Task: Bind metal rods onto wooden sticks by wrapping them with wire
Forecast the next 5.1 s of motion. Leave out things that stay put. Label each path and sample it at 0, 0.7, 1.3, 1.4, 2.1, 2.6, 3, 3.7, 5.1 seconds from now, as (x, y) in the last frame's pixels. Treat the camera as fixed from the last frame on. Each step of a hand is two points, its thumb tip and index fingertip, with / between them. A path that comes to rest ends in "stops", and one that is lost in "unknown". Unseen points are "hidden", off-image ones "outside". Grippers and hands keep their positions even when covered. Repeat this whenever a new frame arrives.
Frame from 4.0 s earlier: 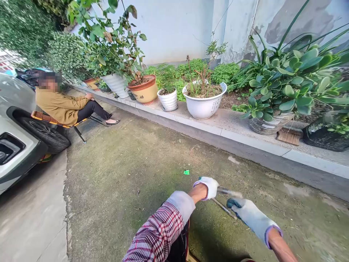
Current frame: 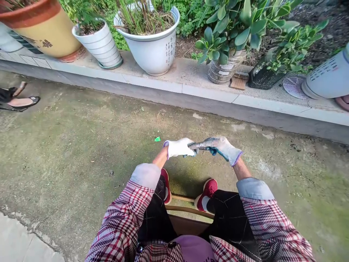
thick wooden stick wrapped with wire: hidden (169, 117) (172, 117) (177, 118) (186, 122) (186, 122) (192, 123) (192, 121) (198, 132)
thin stick with wire coil: hidden (191, 156) (195, 146) (197, 145) (196, 154) (195, 155) (195, 155) (195, 159) (193, 157)
right hand: (205, 144)/(204, 146) (202, 144)/(200, 142) (204, 140)/(203, 135) (203, 138)/(201, 134) (203, 138)/(203, 141) (202, 139)/(202, 144) (201, 138)/(202, 143) (199, 139)/(198, 141) (206, 142)/(202, 142)

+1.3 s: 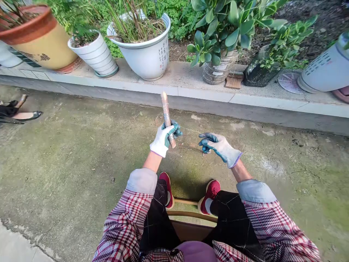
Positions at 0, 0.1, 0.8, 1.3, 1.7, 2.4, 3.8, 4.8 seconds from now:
thick wooden stick wrapped with wire: (168, 121) (173, 122) (182, 125) (182, 125) (188, 126) (189, 124) (196, 134) (198, 142)
thin stick with wire coil: (193, 148) (195, 148) (195, 157) (194, 158) (194, 157) (194, 162) (193, 160) (202, 154)
left hand: (176, 127)/(173, 124) (182, 129)/(179, 127) (190, 134)/(187, 130) (192, 135)/(189, 130) (196, 140)/(194, 133) (195, 140)/(193, 134) (194, 147)/(193, 143) (190, 138)/(189, 137)
right hand: (202, 142)/(201, 137) (201, 140)/(199, 136) (201, 140)/(201, 143) (200, 141)/(200, 146) (199, 140)/(200, 145) (196, 142)/(196, 143) (204, 143)/(201, 144) (209, 143)/(207, 144)

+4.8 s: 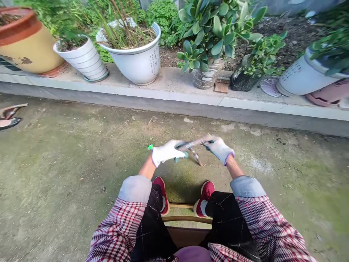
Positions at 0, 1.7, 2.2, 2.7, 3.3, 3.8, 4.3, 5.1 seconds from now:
thick wooden stick wrapped with wire: (192, 144) (195, 166) (190, 158) (182, 154) (185, 150) (184, 135) (193, 148) (166, 124)
thin stick with wire coil: (196, 156) hidden (201, 171) (206, 173) (205, 170) (205, 168) (190, 170) (191, 167)
thin metal wire: hidden (194, 154) hidden hidden hidden hidden hidden (185, 135)
left hand: (183, 141)/(182, 140) (189, 158)/(187, 157) (186, 163)/(187, 161) (176, 160)/(179, 157) (181, 158)/(182, 155) (183, 148)/(184, 147) (189, 154)/(188, 153) (173, 129)/(174, 123)
right hand: (202, 145)/(200, 146) (201, 148)/(197, 148) (200, 155)/(201, 158) (191, 160)/(191, 162) (192, 158)/(191, 161) (195, 153)/(191, 155) (201, 151)/(198, 152) (200, 146)/(196, 147)

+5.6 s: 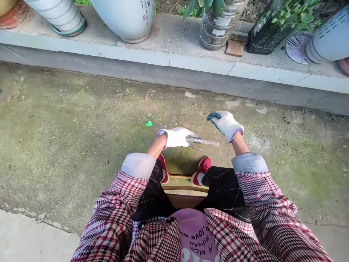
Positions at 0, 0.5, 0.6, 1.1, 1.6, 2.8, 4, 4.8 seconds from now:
thick wooden stick wrapped with wire: (176, 114) (187, 127) (191, 135) (186, 113) (167, 97) (164, 99) (199, 121) (198, 116)
thin metal wire: hidden hidden hidden hidden (189, 111) (191, 128) hidden (199, 131)
right hand: (210, 121)/(205, 123) (198, 131)/(194, 133) (205, 127)/(201, 129) (193, 133)/(191, 135) (209, 114)/(198, 124) (203, 132)/(197, 133) (205, 135)/(203, 135) (204, 132)/(205, 135)

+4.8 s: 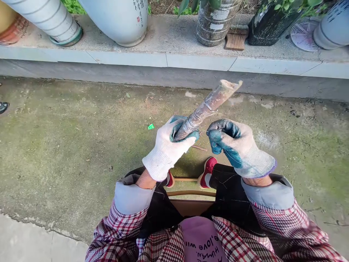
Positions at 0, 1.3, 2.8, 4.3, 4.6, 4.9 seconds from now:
thick wooden stick wrapped with wire: (201, 115) (191, 109) (184, 115) (212, 131) (207, 125) (208, 126)
left hand: (196, 135)/(192, 132) (197, 134)/(192, 133) (197, 138)/(195, 138) (202, 150)/(202, 136) (200, 144)/(199, 137) (199, 145)/(198, 136)
right hand: (209, 132)/(210, 136) (208, 133)/(206, 136) (207, 136)/(202, 134) (207, 143)/(210, 145) (206, 142)/(209, 143) (205, 141)/(208, 144)

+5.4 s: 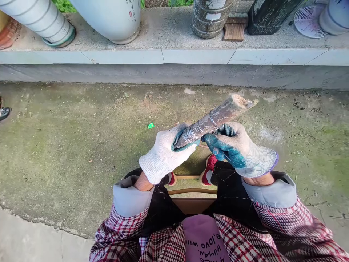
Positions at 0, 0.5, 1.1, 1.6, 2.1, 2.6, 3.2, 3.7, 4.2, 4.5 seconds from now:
thick wooden stick wrapped with wire: (207, 124) (205, 126) (171, 114) (168, 111) (189, 116) (177, 114) (180, 115) (154, 114) (159, 117) (155, 116)
thin metal wire: hidden (225, 152) (196, 132) (196, 132) (196, 132) (199, 132) (202, 132) (188, 125) (195, 137) (204, 128)
left hand: (197, 143)/(194, 135) (194, 143)/(193, 136) (188, 138)/(188, 133) (185, 134)/(183, 130) (195, 139)/(192, 137) (191, 139)/(189, 136) (195, 140)/(192, 137) (178, 120)/(175, 130) (184, 121)/(173, 141) (177, 121)/(170, 140)
right hand: (206, 139)/(206, 140) (208, 135)/(211, 142) (210, 132)/(206, 135) (240, 110)/(234, 103) (203, 139)/(199, 139) (202, 138)/(199, 123) (211, 130)/(203, 128) (202, 134)/(196, 136) (205, 129)/(198, 126) (214, 113)/(212, 116)

